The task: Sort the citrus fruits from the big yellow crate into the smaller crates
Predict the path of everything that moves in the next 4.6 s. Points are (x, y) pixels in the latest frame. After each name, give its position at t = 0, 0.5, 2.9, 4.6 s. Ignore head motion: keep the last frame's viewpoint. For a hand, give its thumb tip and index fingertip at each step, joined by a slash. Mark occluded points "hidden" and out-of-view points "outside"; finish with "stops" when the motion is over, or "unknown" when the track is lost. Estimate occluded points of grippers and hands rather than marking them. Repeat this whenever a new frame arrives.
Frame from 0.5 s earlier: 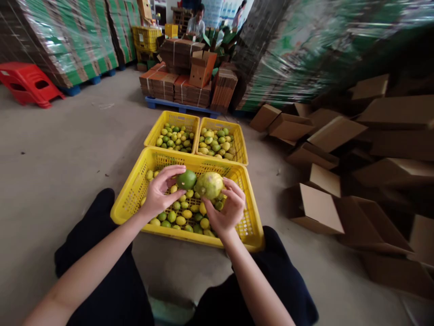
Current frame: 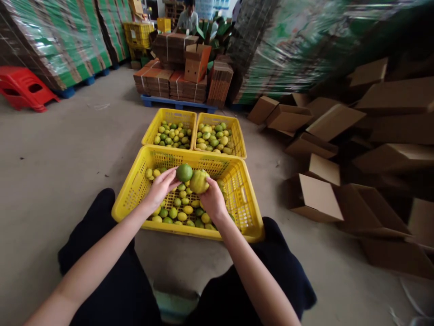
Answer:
large yellow-green citrus fruit: (199, 181) (198, 184) (207, 212) hidden
left hand: (178, 171)/(181, 169) (181, 173)/(183, 172) (159, 232)/(165, 215) (175, 208)/(175, 206)
right hand: (204, 176)/(200, 175) (200, 177)/(201, 181) (203, 207)/(212, 205) (231, 222)/(224, 214)

